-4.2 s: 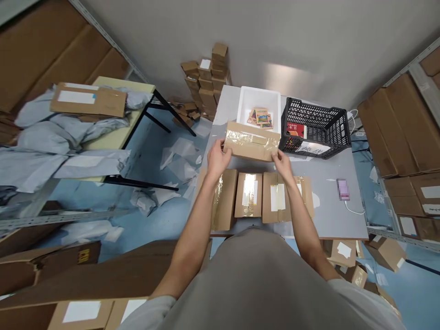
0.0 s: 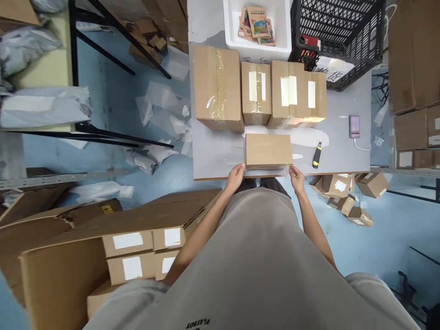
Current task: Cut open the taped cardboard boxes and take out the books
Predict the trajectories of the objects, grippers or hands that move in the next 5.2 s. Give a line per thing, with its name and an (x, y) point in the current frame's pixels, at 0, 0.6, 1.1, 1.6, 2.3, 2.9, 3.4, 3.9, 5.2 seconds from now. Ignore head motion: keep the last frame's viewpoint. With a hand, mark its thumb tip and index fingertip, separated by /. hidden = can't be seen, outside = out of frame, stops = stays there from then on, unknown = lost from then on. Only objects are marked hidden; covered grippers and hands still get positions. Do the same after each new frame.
flat taped cardboard box: (268, 151) (270, 156) (267, 155) (271, 152) (271, 153) (277, 158) (275, 159) (278, 157) (278, 156)
left hand: (244, 163)/(247, 165) (247, 160)/(246, 155) (248, 172)/(245, 161) (255, 169)/(251, 159) (254, 173)/(253, 167) (255, 164)/(251, 157) (250, 162)/(248, 158) (251, 159)/(251, 158) (258, 157)/(257, 158)
right hand: (288, 167)/(287, 164) (298, 157)/(293, 155) (289, 164)/(286, 159) (294, 161)/(290, 155) (293, 164)/(290, 161) (301, 158)/(297, 153) (300, 159)/(296, 153) (301, 164)/(296, 158) (296, 159)/(290, 159)

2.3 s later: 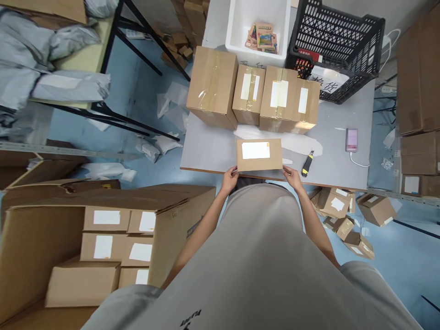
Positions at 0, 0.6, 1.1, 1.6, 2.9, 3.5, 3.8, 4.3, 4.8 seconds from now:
flat taped cardboard box: (259, 155) (261, 160) (260, 161) (265, 160) (261, 157) (276, 159) (265, 154) (259, 157) (271, 158)
left hand: (238, 173)/(240, 167) (237, 162)/(235, 155) (234, 160)/(234, 157) (238, 158)/(240, 157) (240, 154)/(242, 156) (256, 159)/(253, 160) (245, 157)/(241, 154) (239, 159)/(236, 155) (269, 174)/(268, 157)
right hand: (280, 169)/(279, 167) (285, 162)/(284, 158) (283, 163)/(282, 158) (285, 169)/(283, 163) (277, 162)/(275, 163) (288, 167)/(285, 162) (285, 164)/(286, 159) (277, 164)/(276, 166) (294, 165)/(294, 163)

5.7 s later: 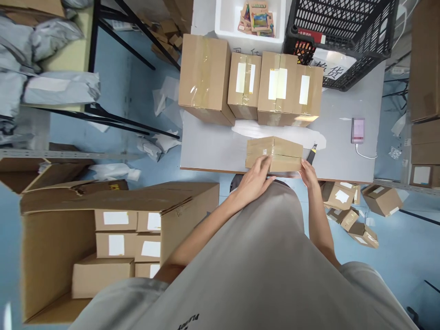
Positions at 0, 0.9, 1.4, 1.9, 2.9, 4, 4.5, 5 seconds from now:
flat taped cardboard box: (274, 154) (238, 145) (231, 143) (212, 144) (255, 148) (252, 156) stops
large taped cardboard box: (206, 78) (206, 78) (206, 78) (206, 78) (206, 78) (203, 76) (217, 76) (239, 80)
small box with tape-split label: (244, 84) (244, 84) (244, 84) (244, 84) (244, 84) (244, 84) (255, 85) (275, 85)
medium box with wide white label: (277, 87) (277, 87) (277, 87) (277, 87) (277, 87) (277, 87) (287, 88) (307, 88)
small box with narrow white label: (308, 93) (308, 93) (308, 93) (308, 93) (308, 93) hidden (316, 97) (336, 94)
left hand: (273, 176)/(273, 156) (219, 143)/(222, 141) (213, 145)/(214, 142) (183, 140)/(191, 141) (234, 143)/(237, 150) (194, 87)/(187, 90) (207, 92)/(205, 93) (226, 96)/(218, 97)
right hand: (300, 159)/(298, 161) (249, 157)/(251, 147) (238, 153)/(244, 144) (185, 169)/(187, 148) (263, 155)/(270, 148) unknown

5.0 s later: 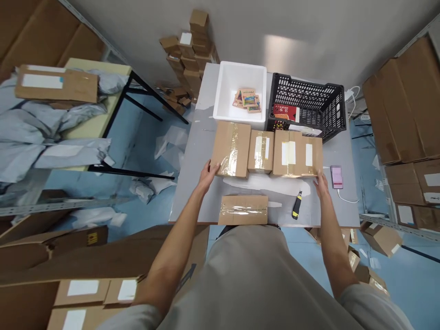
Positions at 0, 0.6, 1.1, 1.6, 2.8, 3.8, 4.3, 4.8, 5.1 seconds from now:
flat taped cardboard box: (243, 210) (247, 210) (248, 210) (251, 209) (251, 210) (245, 210) (233, 207) (248, 203) (251, 204)
black and yellow utility knife: (297, 205) (291, 203) (260, 205) (235, 214) (269, 214) (283, 212) (272, 213) (270, 204) (269, 205)
left hand: (220, 163)/(214, 159) (233, 210)/(226, 194) (229, 219)/(232, 202) (229, 222)/(235, 201) (229, 220)/(233, 201) (228, 215)/(224, 200) (211, 214)/(209, 202) unknown
right hand: (316, 171)/(314, 172) (290, 200)/(293, 199) (256, 205)/(261, 206) (234, 215)/(240, 213) (259, 212)/(262, 212) (281, 213)/(283, 212) (260, 212)/(263, 213) (260, 204)/(267, 205) (263, 204)/(270, 204)

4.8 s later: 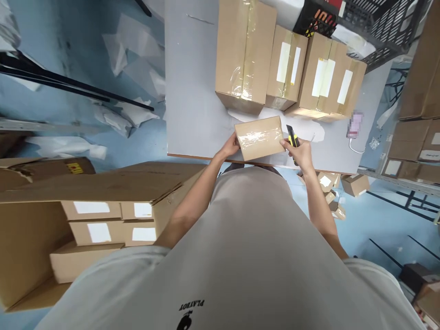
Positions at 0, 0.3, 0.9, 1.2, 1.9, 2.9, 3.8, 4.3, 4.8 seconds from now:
black and yellow utility knife: (293, 138) (293, 140) (253, 151) (251, 152) (244, 154) (284, 151) (281, 148) (282, 157) (296, 156)
right hand: (280, 138)/(284, 143) (283, 138)/(287, 142) (251, 156)/(251, 146) (249, 156)/(251, 145) (246, 163)/(247, 158) (282, 153)/(279, 147) (280, 155)/(282, 144) (281, 165)/(284, 156) (290, 156)/(288, 157)

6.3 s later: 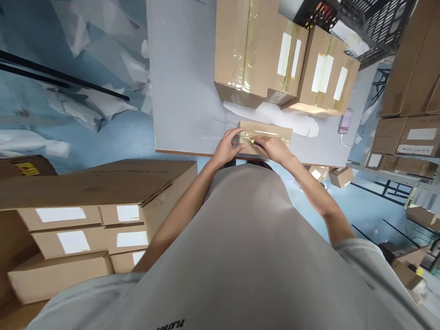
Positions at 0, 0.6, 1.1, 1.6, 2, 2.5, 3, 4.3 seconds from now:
flat taped cardboard box: (265, 139) (265, 138) (265, 138) (263, 139) (253, 140) (246, 139) (268, 135) (270, 135)
black and yellow utility knife: (258, 144) (249, 138) (259, 137) (296, 143) (298, 144) (286, 141) (294, 136) (254, 141)
left hand: (245, 146)/(244, 130) (246, 145)/(244, 129) (245, 144)/(242, 129) (245, 144)/(240, 130) (236, 141)/(227, 128) (219, 139)/(214, 125) unknown
right hand: (255, 146)/(251, 140) (252, 140)/(247, 137) (264, 138)/(259, 139) (300, 147)/(295, 145) (294, 146)/(295, 149) (276, 139)/(275, 143) (289, 133)/(286, 136) (253, 145)/(254, 138)

